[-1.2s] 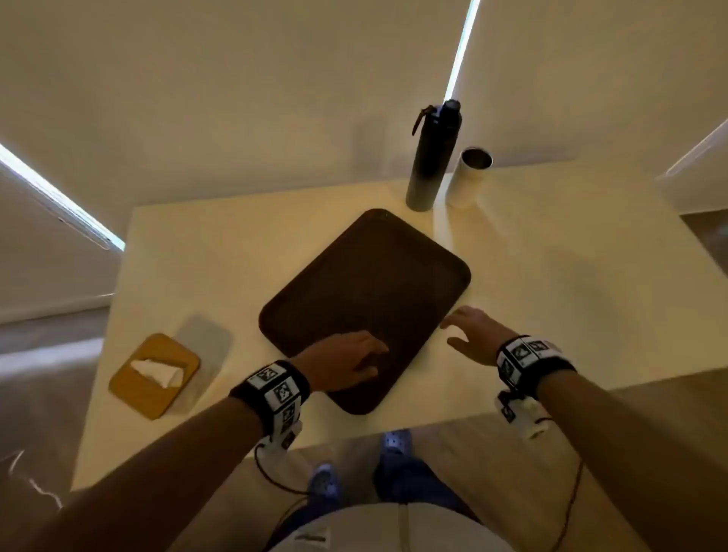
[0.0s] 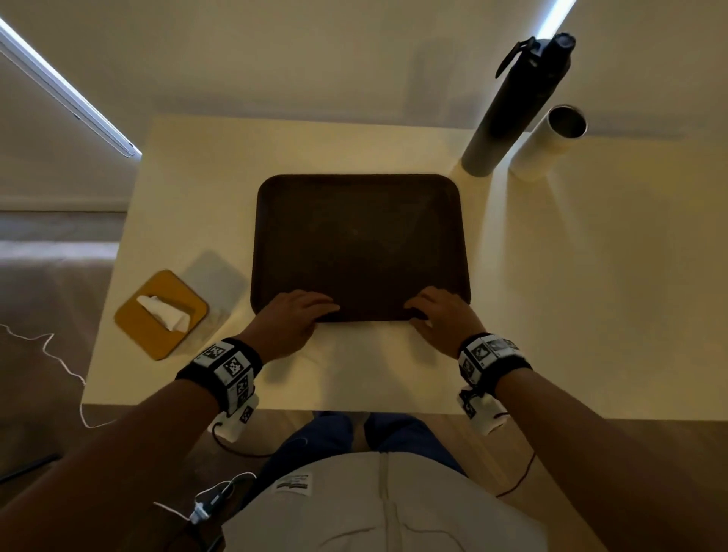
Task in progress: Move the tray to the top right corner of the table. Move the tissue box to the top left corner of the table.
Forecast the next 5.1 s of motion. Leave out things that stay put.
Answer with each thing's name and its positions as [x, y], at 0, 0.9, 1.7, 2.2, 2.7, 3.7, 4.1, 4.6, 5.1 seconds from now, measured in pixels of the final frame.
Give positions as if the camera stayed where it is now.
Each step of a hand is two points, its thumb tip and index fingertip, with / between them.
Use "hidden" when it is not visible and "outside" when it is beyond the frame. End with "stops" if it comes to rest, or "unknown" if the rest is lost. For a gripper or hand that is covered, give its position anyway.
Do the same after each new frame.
dark brown tray: [359, 245] [358, 230] [353, 193] stops
tissue box with yellow-brown lid: [162, 314] [162, 314] [162, 314] [162, 314] [162, 314] [174, 314] [173, 247] [189, 151] [196, 144]
left hand: [316, 325]/[336, 301] [295, 302]/[253, 250] [287, 264]/[252, 217] [287, 262]/[251, 214] [233, 255]/[226, 226] [127, 349]/[144, 285] [125, 276]/[143, 220] [159, 177]/[163, 136] [165, 169]/[163, 122]
right hand: [412, 319]/[407, 303] [419, 303]/[463, 264] [410, 266]/[450, 228] [411, 265]/[453, 227] [348, 264]/[363, 215] [170, 352]/[189, 279] [169, 282]/[188, 215] [185, 175]/[199, 119] [194, 163]/[211, 113]

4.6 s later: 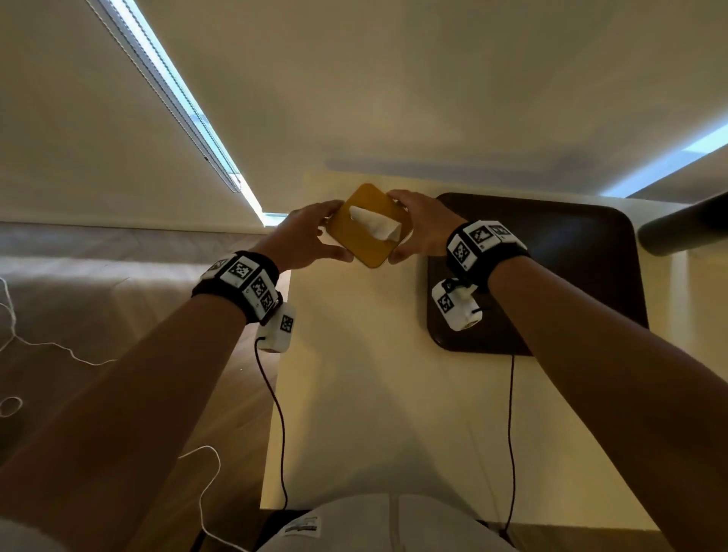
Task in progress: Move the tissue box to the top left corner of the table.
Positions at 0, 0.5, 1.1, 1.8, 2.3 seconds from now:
tissue box with yellow-brown lid: [370, 225] [368, 213] [367, 213] [364, 203] [364, 204]
left hand: [351, 261]/[344, 208] [347, 246]/[338, 189] [349, 248]/[347, 190] [350, 239]/[340, 190] [351, 240]/[336, 192]
right hand: [387, 263]/[391, 195] [388, 246]/[395, 184] [356, 258]/[395, 215] [374, 243]/[386, 196] [379, 243]/[387, 197]

